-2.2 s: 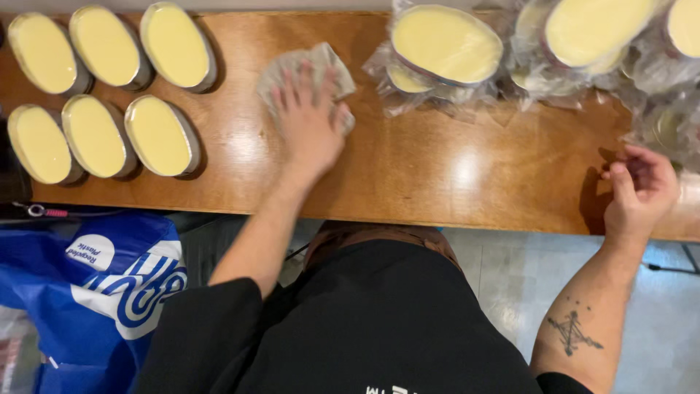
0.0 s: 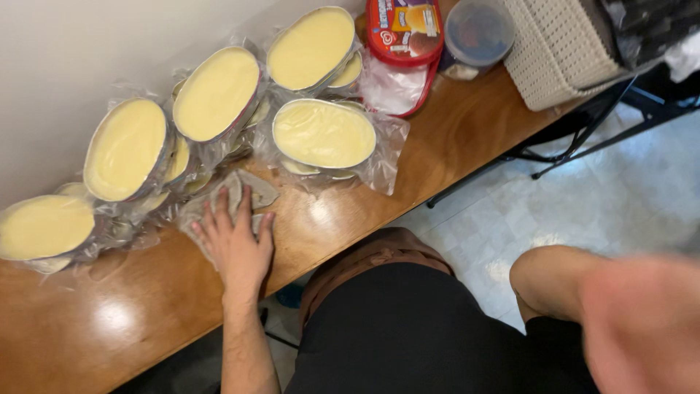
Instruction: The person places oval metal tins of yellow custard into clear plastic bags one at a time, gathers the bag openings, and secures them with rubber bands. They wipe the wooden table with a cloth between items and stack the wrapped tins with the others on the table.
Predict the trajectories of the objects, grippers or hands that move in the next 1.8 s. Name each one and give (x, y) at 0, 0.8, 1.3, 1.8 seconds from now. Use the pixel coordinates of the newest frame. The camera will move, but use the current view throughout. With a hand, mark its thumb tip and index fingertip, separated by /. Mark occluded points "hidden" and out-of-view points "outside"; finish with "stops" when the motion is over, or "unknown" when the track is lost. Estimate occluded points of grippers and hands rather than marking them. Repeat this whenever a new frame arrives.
gray wiping cloth: (227, 212) (227, 229) stops
clear round tub of rubber bands: (475, 46) (475, 123) (455, 166) (404, 216)
translucent round plastic lid: (479, 30) (478, 115) (517, 109) (505, 111)
left hand: (269, 216)/(245, 189) (461, 223)/(452, 178) (459, 207)/(416, 143) (410, 256)/(380, 203)

